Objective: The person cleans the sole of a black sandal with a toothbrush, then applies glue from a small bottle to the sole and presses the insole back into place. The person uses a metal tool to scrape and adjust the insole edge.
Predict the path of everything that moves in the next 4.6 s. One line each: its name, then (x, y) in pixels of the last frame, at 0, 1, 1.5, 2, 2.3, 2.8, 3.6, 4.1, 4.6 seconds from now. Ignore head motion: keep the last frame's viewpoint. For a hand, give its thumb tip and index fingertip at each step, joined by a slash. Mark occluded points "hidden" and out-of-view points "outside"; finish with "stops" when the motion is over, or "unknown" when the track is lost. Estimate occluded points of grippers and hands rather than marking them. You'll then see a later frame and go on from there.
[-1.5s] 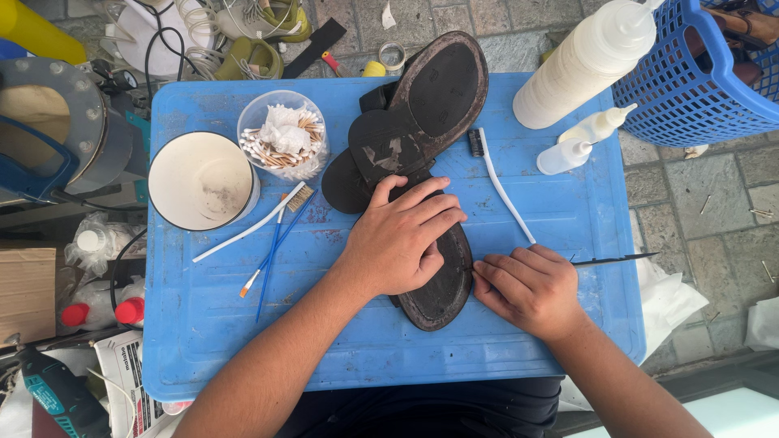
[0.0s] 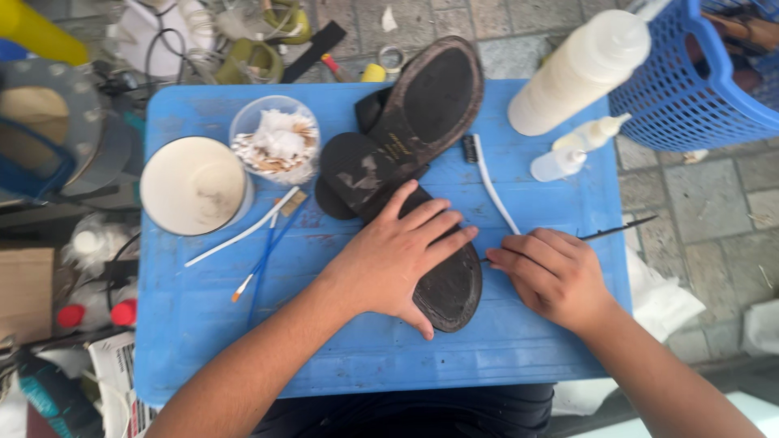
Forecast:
thin metal scraping tool: (570, 241) (572, 222) (572, 228) (571, 225) (570, 232) (567, 230) (575, 232) (576, 249) (580, 244)
left hand: (424, 341)/(469, 228) (436, 338)/(467, 225) (439, 341)/(471, 225) stops
right hand: (500, 265)/(492, 253) (499, 244)/(492, 241) (509, 258)/(496, 255) (506, 248)/(493, 244) (508, 255)/(495, 253) (503, 255)/(495, 251) (504, 252)/(496, 249) (506, 264)/(498, 259) (512, 257)/(501, 254)

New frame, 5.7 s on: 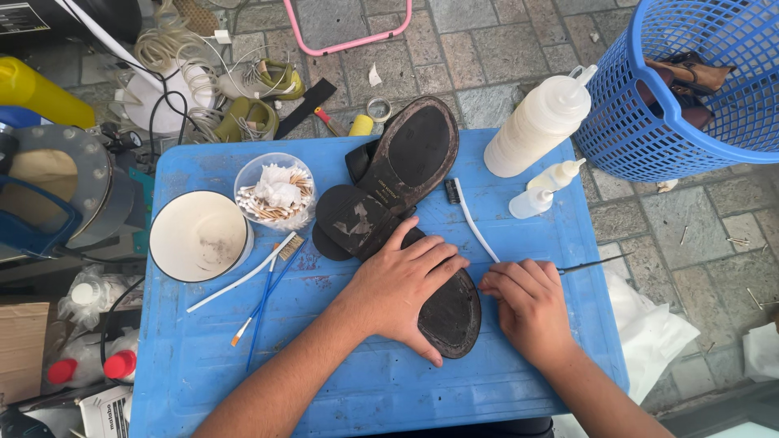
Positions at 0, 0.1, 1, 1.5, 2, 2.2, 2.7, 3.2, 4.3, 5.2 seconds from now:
black sandal with scuffed heel: (402, 268) (402, 268) (400, 267) (407, 273) (397, 252) (395, 246) (395, 250) (369, 263) (413, 274) (413, 274)
thin metal scraping tool: (555, 273) (555, 269) (567, 283) (566, 291) (576, 284) (570, 283) (565, 275) (533, 246) (561, 285) (564, 303)
clear tub of cotton swabs: (274, 191) (274, 191) (274, 191) (274, 191) (274, 191) (274, 191) (274, 191) (274, 191) (285, 187) (217, 170)
left hand: (435, 372)/(459, 258) (436, 369)/(459, 259) (436, 371)/(461, 257) (442, 373)/(477, 269) (466, 351)/(480, 334) (468, 348)/(488, 329) (441, 308)/(471, 279) (403, 353)/(418, 238) (294, 223)/(277, 132) (411, 234)/(370, 169)
right hand: (494, 288)/(485, 281) (495, 286)/(487, 283) (500, 294)/(490, 289) (510, 291)/(510, 288) (519, 269)/(521, 261) (515, 268)/(515, 258) (511, 258)/(508, 250) (470, 255)/(473, 245) (504, 285)/(515, 273) (510, 293)/(513, 282)

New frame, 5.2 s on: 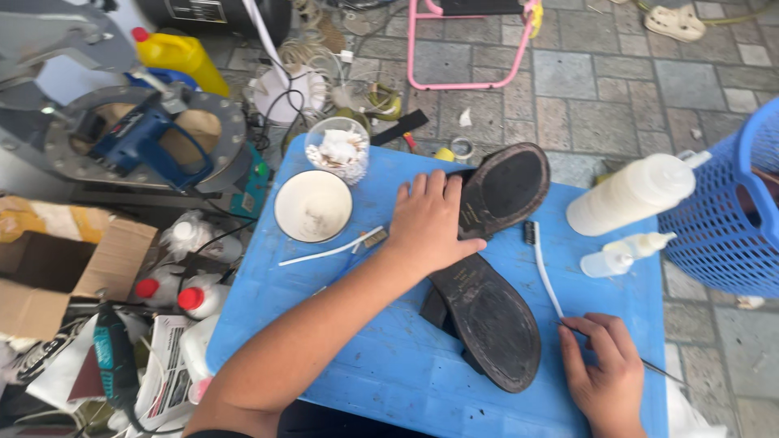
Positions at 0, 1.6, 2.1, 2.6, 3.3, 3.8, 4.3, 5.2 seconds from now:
black sandal with scuffed heel: (469, 290) (481, 268) (453, 262) (453, 262) (476, 265) stops
thin metal scraping tool: (621, 352) (631, 346) hidden hidden (603, 312) (603, 322) (602, 316) (606, 322)
left hand: (479, 249)/(455, 181) (485, 291)/(528, 283) outside outside (511, 296)/(521, 288) (514, 293)/(513, 284) stops
right hand: (564, 330)/(569, 319) (578, 304)/(580, 295) unknown

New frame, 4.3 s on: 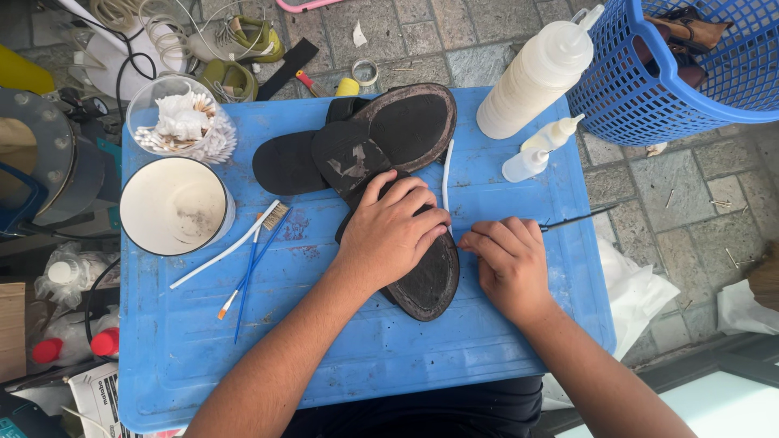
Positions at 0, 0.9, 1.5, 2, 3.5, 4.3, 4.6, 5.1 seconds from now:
thin metal scraping tool: (536, 230) (540, 235) (540, 236) (541, 252) (542, 271) stops
right hand: (479, 250)/(465, 245) (482, 252)/(466, 247) (480, 255)/(466, 250) (480, 262)/(470, 257) (470, 272)/(469, 262) stops

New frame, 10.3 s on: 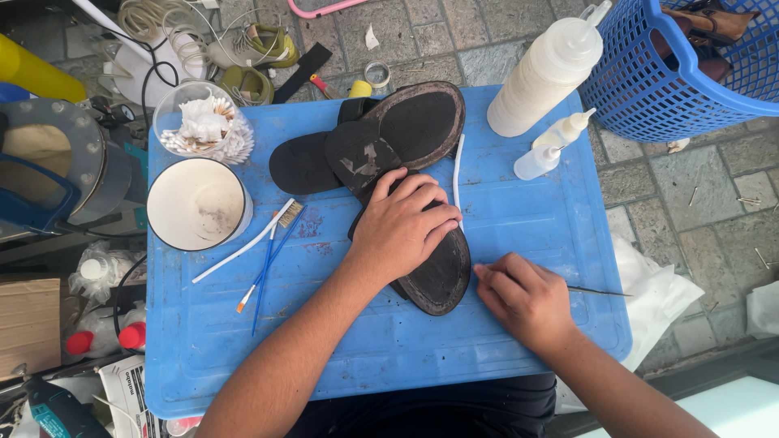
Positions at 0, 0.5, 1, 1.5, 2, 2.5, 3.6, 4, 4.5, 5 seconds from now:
thin metal scraping tool: (551, 283) (550, 288) (551, 286) (552, 284) (553, 287) (555, 283) (562, 269) stops
left hand: (455, 226)/(452, 220) (455, 226)/(453, 220) (454, 224)/(453, 219) (454, 224)/(453, 218) (455, 223)/(454, 218) (454, 225)/(458, 214) (445, 317)/(447, 266) (449, 308)/(439, 282) (446, 303)/(441, 293) (450, 299)/(443, 278)
right hand: (479, 278)/(480, 275) (477, 281)/(480, 281) (480, 276)/(482, 278) (478, 278)/(483, 281) (480, 276)/(483, 277) (481, 282)/(487, 282) (487, 284)/(487, 272) (475, 301)/(483, 291) (454, 305)/(456, 291) (456, 294)/(466, 283)

